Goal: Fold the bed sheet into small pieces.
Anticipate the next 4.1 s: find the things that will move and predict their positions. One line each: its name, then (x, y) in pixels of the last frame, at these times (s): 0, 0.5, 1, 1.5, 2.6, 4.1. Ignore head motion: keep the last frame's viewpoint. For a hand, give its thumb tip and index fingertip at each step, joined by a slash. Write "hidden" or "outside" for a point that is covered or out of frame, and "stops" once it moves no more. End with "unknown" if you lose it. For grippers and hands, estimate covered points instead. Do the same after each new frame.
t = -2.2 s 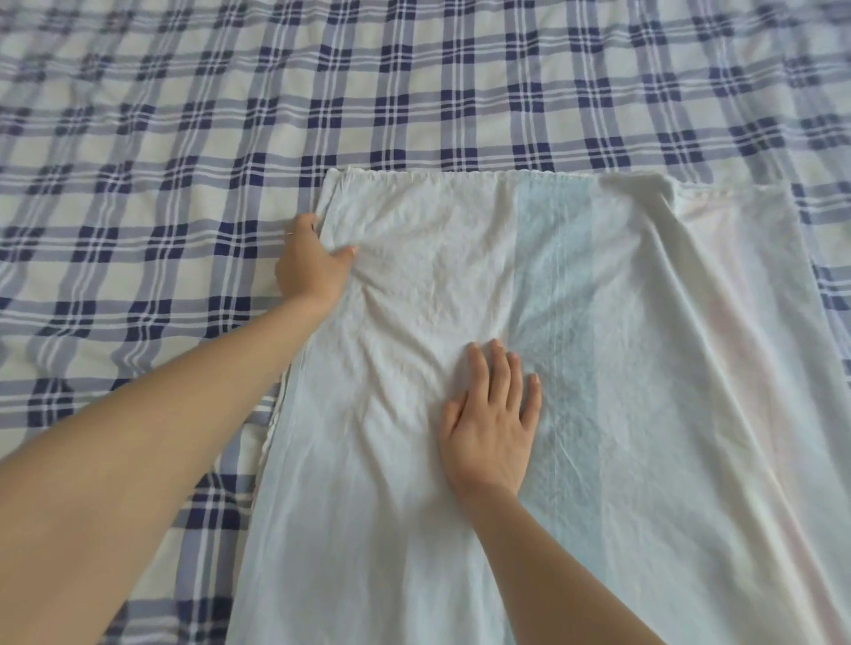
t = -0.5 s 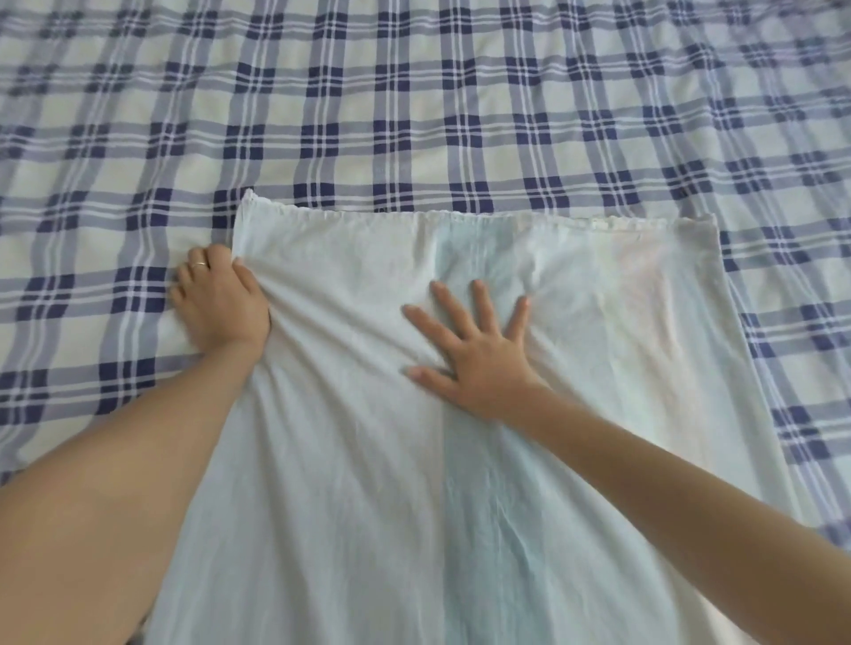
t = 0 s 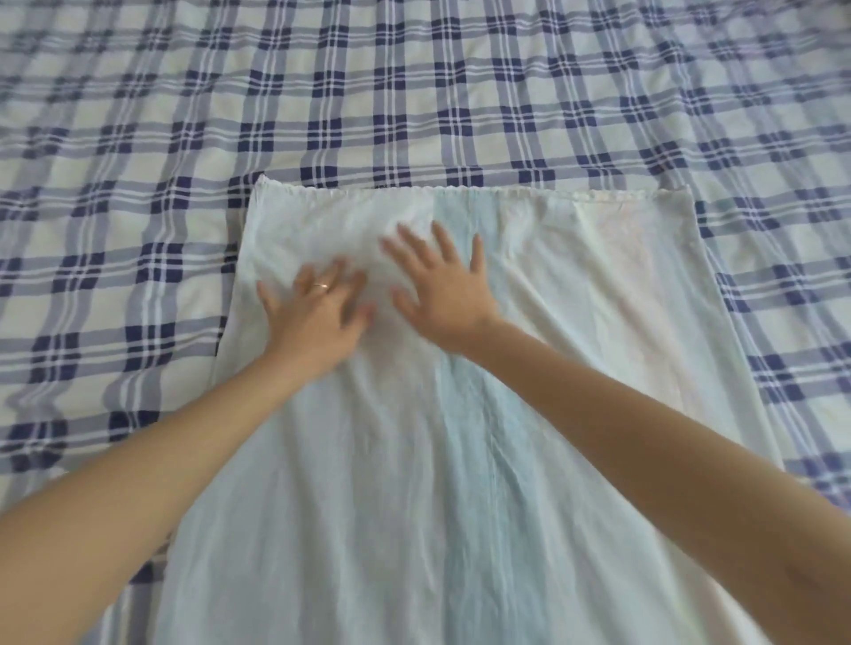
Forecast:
pale blue striped bed sheet: (465, 452) (465, 452) (465, 452) (465, 452) outside outside
left hand: (365, 299)/(356, 266) (363, 315)/(354, 274) (370, 541)/(320, 478) outside outside unknown
right hand: (394, 288)/(389, 236) (480, 432)/(471, 369) (682, 570)/(732, 514) outside unknown

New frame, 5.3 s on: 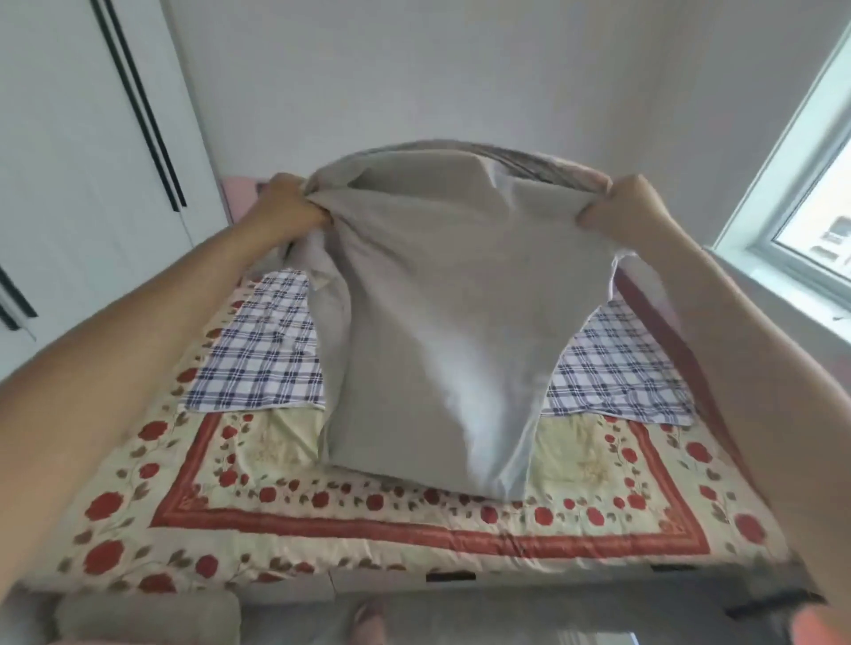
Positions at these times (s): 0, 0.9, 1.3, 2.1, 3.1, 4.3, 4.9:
pale blue striped bed sheet: (445, 313) (439, 444) (413, 427) (418, 330) (434, 369) (414, 364) (395, 349)
left hand: (337, 216)/(329, 216) (300, 412)/(315, 395) (313, 351)/(318, 340) (348, 230)/(360, 235) (437, 348)/(408, 336) (413, 343)/(409, 332) (393, 309)/(389, 303)
right hand: (584, 224)/(590, 226) (536, 395)/(533, 402) (528, 369)/(534, 372) (516, 259)/(517, 261) (494, 319)/(492, 319) (416, 352)/(408, 345) (394, 307)/(393, 300)

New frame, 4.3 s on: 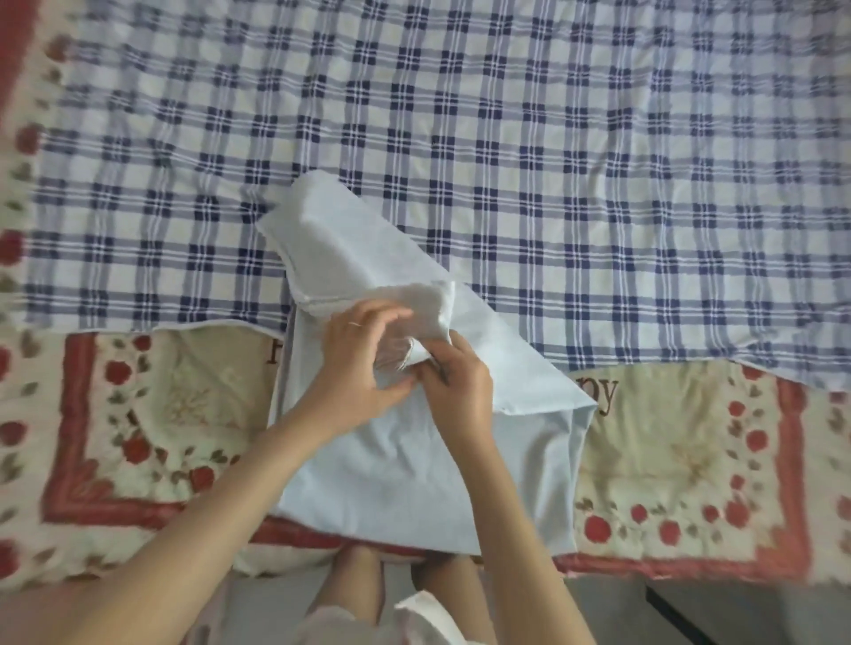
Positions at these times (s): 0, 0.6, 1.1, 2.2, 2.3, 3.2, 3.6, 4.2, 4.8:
pale blue striped bed sheet: (419, 399) outside outside hidden hidden hidden hidden outside hidden
left hand: (419, 368)/(408, 313) (308, 526)/(280, 531) outside unknown
right hand: (425, 368)/(407, 346) (296, 623)/(286, 579) outside unknown

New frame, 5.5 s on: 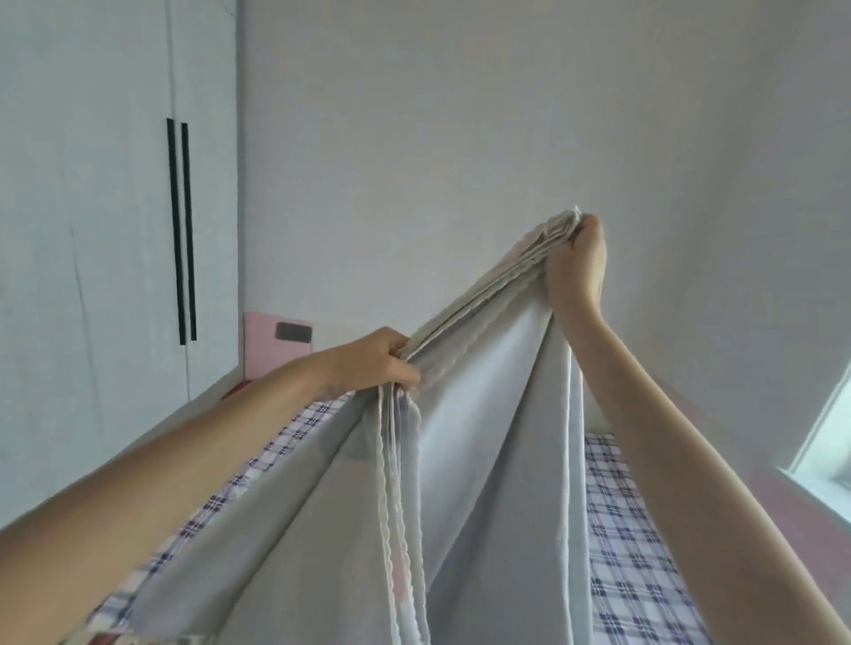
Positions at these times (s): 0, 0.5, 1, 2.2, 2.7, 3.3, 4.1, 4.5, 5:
pale blue striped bed sheet: (445, 465) (467, 510) (490, 531) outside outside outside (525, 588) (550, 337) (473, 529)
left hand: (411, 390)/(399, 378) (438, 481)/(425, 484) (437, 512)/(434, 480) (412, 560)/(415, 550) outside (387, 643)/(382, 634) (439, 433)/(444, 431) (466, 249)/(476, 247) (366, 566)/(387, 567)
right hand: (572, 252)/(561, 231) (503, 292)/(526, 289) (515, 311)/(536, 319) (666, 432)/(679, 469) (659, 490)/(673, 528) (596, 579)/(609, 599) (646, 488)/(656, 490) (697, 293)/(726, 297) outside

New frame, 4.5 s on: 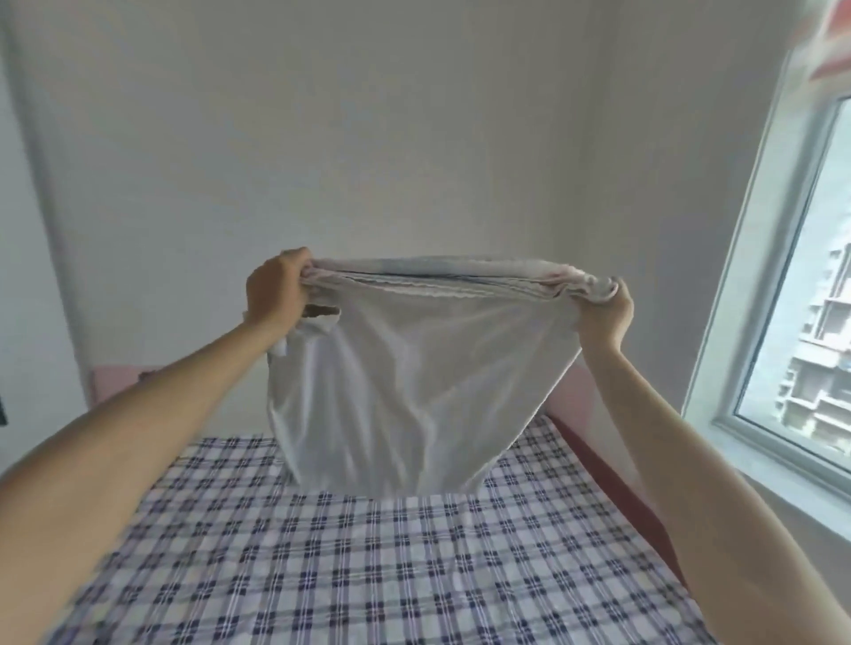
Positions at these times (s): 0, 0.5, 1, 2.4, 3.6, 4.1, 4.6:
pale blue striped bed sheet: (419, 372) (378, 613) outside outside outside outside outside
left hand: (298, 279)/(307, 277) outside outside outside outside outside outside
right hand: (566, 293)/(594, 297) outside outside outside outside outside outside

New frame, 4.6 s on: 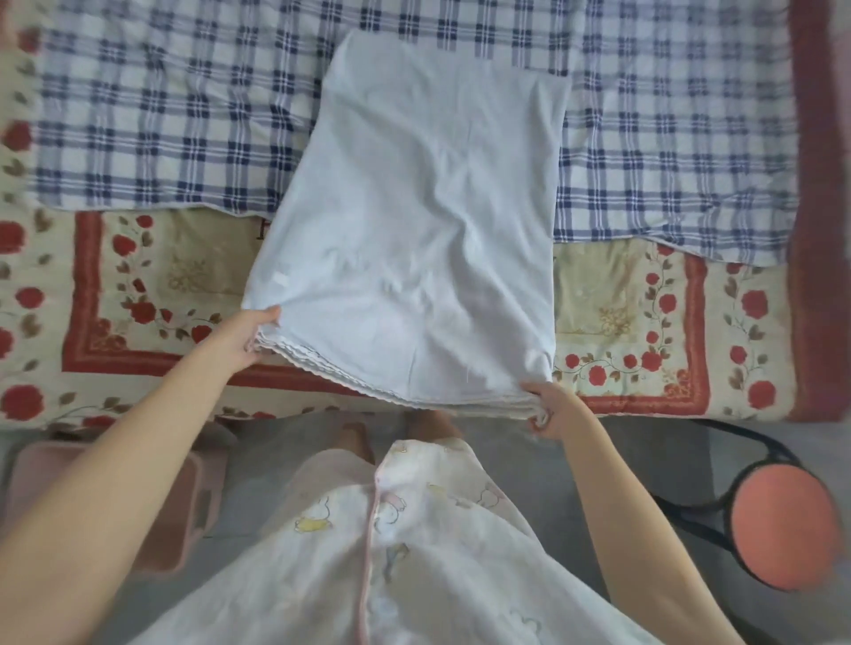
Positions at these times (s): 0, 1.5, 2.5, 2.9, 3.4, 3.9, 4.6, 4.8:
pale blue striped bed sheet: (425, 226) (434, 206) (418, 259) (418, 259) (446, 114) (442, 94) stops
left hand: (285, 309)/(285, 313) (294, 324)/(285, 326) (414, 246)/(413, 220) (405, 99)/(387, 80) (402, 98)/(385, 78) (404, 96)/(387, 74) (392, 78)/(383, 54) (367, 18)/(356, 3)
right hand: (518, 387)/(523, 399) (553, 364)/(571, 367) (451, 216)/(443, 195) (509, 74)/(539, 57) (567, 36)/(572, 44) (518, 45)/(534, 28) (442, 62)/(459, 43) (440, 63)/(457, 45)

